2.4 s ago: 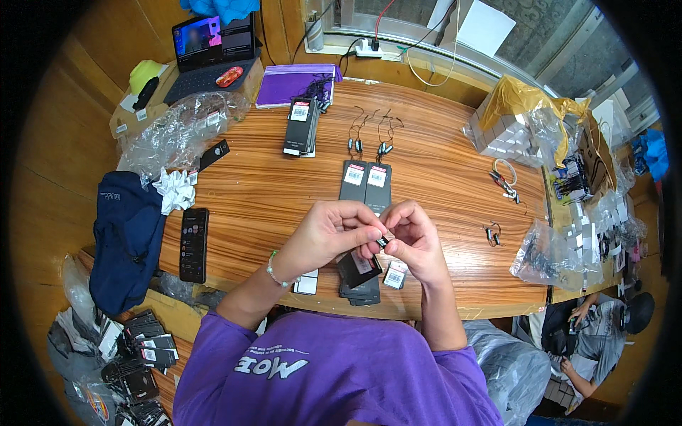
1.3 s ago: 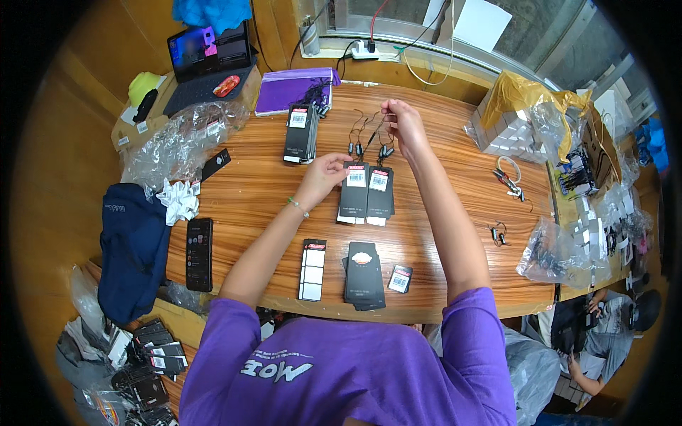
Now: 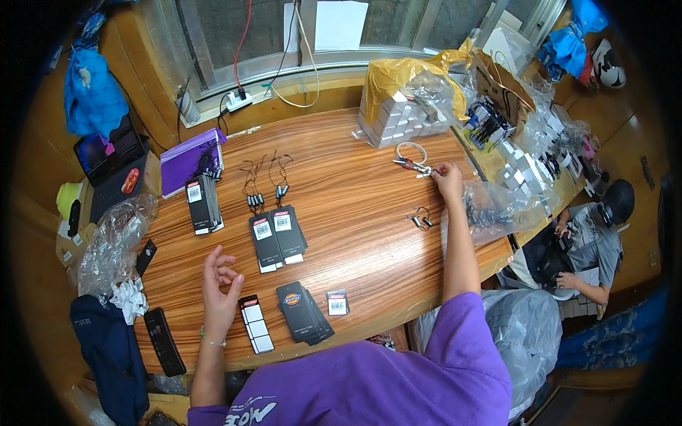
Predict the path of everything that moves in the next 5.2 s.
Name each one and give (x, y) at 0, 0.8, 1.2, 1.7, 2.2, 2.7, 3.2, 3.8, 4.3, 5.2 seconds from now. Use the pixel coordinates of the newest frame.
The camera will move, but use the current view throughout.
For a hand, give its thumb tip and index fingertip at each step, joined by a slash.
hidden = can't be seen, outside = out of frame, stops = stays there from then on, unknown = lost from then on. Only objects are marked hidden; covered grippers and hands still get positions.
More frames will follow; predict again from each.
black cord with plastic seal: (438, 176) (365, 261) (363, 264) (363, 264) (368, 264) (371, 262) hidden hidden hidden hidden
black Dickies hang tag: (298, 310) (298, 310) (298, 309) (296, 316) (292, 307) (295, 308) (297, 288) (290, 282) (283, 276) (287, 276)
small barcode tag: (337, 302) (337, 302) (336, 299) (316, 307) (292, 295) (296, 297) (296, 279) hidden hidden hidden
left hand: (239, 277)/(221, 247) (274, 305)/(266, 289) (300, 311)/(287, 283) (290, 300)/(291, 291) (283, 295)/(282, 283) (286, 294)/(287, 282) (287, 279)/(285, 268) (288, 287)/(286, 281) (291, 296)/(288, 291) (281, 289)/(278, 281)
right hand: (434, 173)/(439, 171) (361, 263)/(364, 254) (344, 300)/(343, 284) (319, 300)/(319, 290) (351, 240)/(356, 238) (361, 229)/(364, 232) (316, 277)/(316, 270) (302, 279)/(305, 274) (303, 278)/(309, 272) (297, 281)/(306, 278)

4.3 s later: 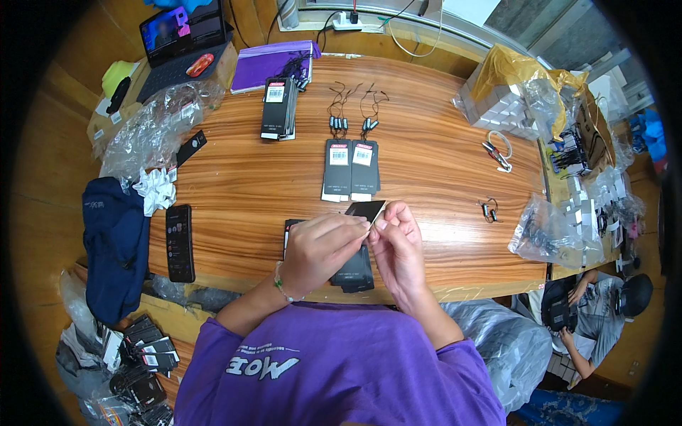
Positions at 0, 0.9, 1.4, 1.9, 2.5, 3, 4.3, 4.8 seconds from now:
black cord with plastic seal: hidden hidden hidden hidden hidden hidden (399, 211) (368, 233)
black Dickies hang tag: (364, 211) (368, 212) (370, 208) (372, 212) (373, 212) (364, 212) (359, 227) (373, 239)
left hand: (361, 235)/(363, 228) (353, 224)/(354, 214) (358, 229)/(359, 220) (359, 232)/(358, 223) (359, 234)/(359, 224) (362, 245)/(366, 233) (352, 215)/(357, 205) (350, 221)/(356, 209)
right hand: (380, 220)/(389, 216) (372, 221)/(384, 221) (373, 217)/(384, 215) (376, 221)/(385, 220) (376, 223)/(384, 221) (380, 228)/(394, 223) (448, 182)/(445, 177) (469, 184)/(464, 177)

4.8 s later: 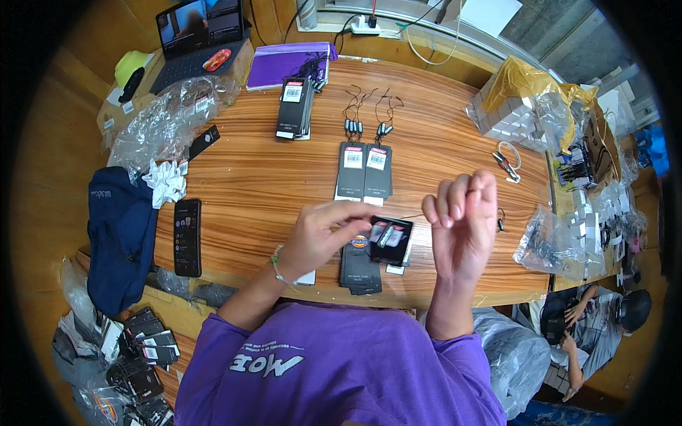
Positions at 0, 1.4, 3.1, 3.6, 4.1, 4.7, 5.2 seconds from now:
black cord with plastic seal: (385, 236) hidden hidden (363, 202) (384, 205) (365, 226) (350, 208)
black Dickies hang tag: (390, 243) (358, 223) (375, 203) (365, 200) (348, 243) (355, 237) (367, 218)
small barcode tag: (389, 233) hidden hidden hidden hidden (366, 229) hidden
long white label tag: (306, 277) (340, 218) (332, 191) (366, 187) (376, 210) (387, 209) (376, 216)
left hand: (366, 224)/(372, 212) (342, 208)/(343, 189) (354, 225)/(362, 218) (374, 209)/(352, 172) (375, 221)/(368, 206) (362, 212)/(361, 195) (363, 217)/(354, 208)
right hand: (486, 193)/(481, 187) (368, 216)/(378, 194) (398, 192)/(389, 197) (426, 168)/(418, 168) (444, 166)/(437, 165) (466, 166)/(461, 164) (445, 184)/(435, 182)

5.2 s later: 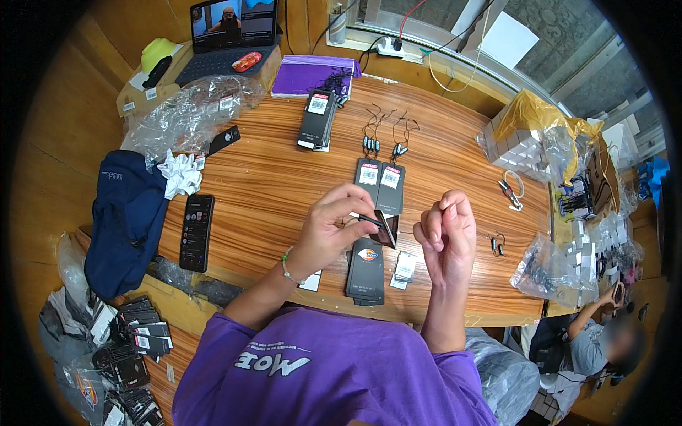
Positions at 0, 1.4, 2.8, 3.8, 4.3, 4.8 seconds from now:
black cord with plastic seal: (369, 219) (381, 231) (381, 211) (419, 139) (408, 145) (406, 154)
black Dickies hang tag: (384, 230) (367, 255) (363, 250) (396, 191) stops
left hand: (379, 230)/(371, 220) (380, 234)/(376, 234) (383, 213)/(376, 202) (394, 179)/(391, 160) (393, 182)/(390, 160) (366, 220)/(370, 191)
right hand: (457, 205)/(448, 203) (388, 237)/(391, 226) (386, 219)/(369, 235) (468, 76)/(458, 79) (432, 78)/(426, 75) (417, 107)/(418, 100)

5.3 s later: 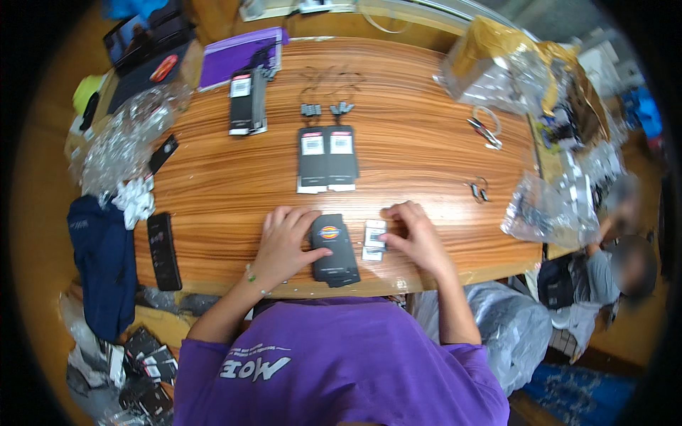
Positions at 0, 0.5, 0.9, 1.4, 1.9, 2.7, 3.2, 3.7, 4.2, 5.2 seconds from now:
black Dickies hang tag: (332, 247) (332, 247) (334, 250) (346, 254) (352, 250) (367, 251) (365, 262) (326, 200) (323, 199) (299, 166)
small barcode tag: (375, 234) (375, 234) (380, 230) (345, 243) (350, 240) (370, 245) (368, 257) (324, 197) (324, 195) hidden
black cord with plastic seal: (474, 191) (474, 191) (474, 191) (474, 191) (473, 193) (390, 206) (374, 215) (377, 189) hidden hidden
left hand: (328, 253)/(319, 213) (326, 250)/(319, 220) (330, 240)/(323, 224) (335, 237)/(332, 223) (337, 236)/(341, 226) (361, 236)/(368, 230) (362, 247)/(370, 241) (312, 194)/(313, 178) (317, 196)/(316, 185) (320, 205)/(328, 195)
right hand: (385, 236)/(391, 216) (387, 236)/(392, 216) (376, 232)/(380, 217) (357, 237)/(369, 212) (481, 195)/(486, 195) (392, 199)/(392, 192) (408, 165)/(408, 152) (398, 179)/(404, 156) (343, 196)/(347, 178) (342, 195)/(339, 182)

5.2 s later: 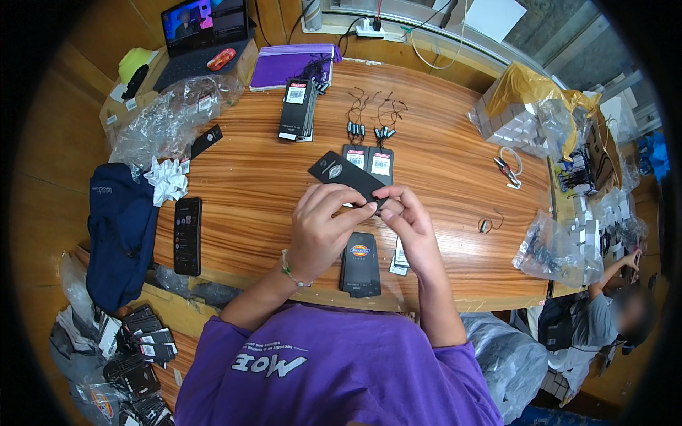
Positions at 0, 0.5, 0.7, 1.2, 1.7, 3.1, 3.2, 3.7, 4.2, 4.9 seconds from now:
black Dickies hang tag: (346, 177) (378, 217) (396, 226) (391, 213) hidden (372, 241) (372, 241) (379, 226) (364, 208) (365, 237)
black cord with plastic seal: hidden (379, 225) (403, 240) (417, 203) hidden hidden hidden (379, 221) (370, 218) (360, 213)
long white label tag: (308, 241) (308, 241) (308, 241) (305, 254) (353, 222) (335, 192) (335, 192) (336, 185) (357, 198) (374, 197)
left hand: (361, 215)/(371, 207) (366, 226)/(371, 211) (341, 232)/(343, 196) (309, 249)/(312, 222) (358, 207)/(352, 192) (365, 229)/(374, 224) (367, 230)/(374, 226) (364, 232)/(370, 230) (351, 199)/(357, 191) (370, 220)/(364, 205)
right hand: (382, 210)/(380, 197) (463, 182)/(458, 177) (450, 206)/(449, 198) (434, 200)/(440, 183) (379, 206)/(385, 200) (383, 211)/(379, 213) (382, 214)/(378, 218) (386, 195)/(386, 201) (443, 162)/(430, 157) (442, 181)/(445, 157)

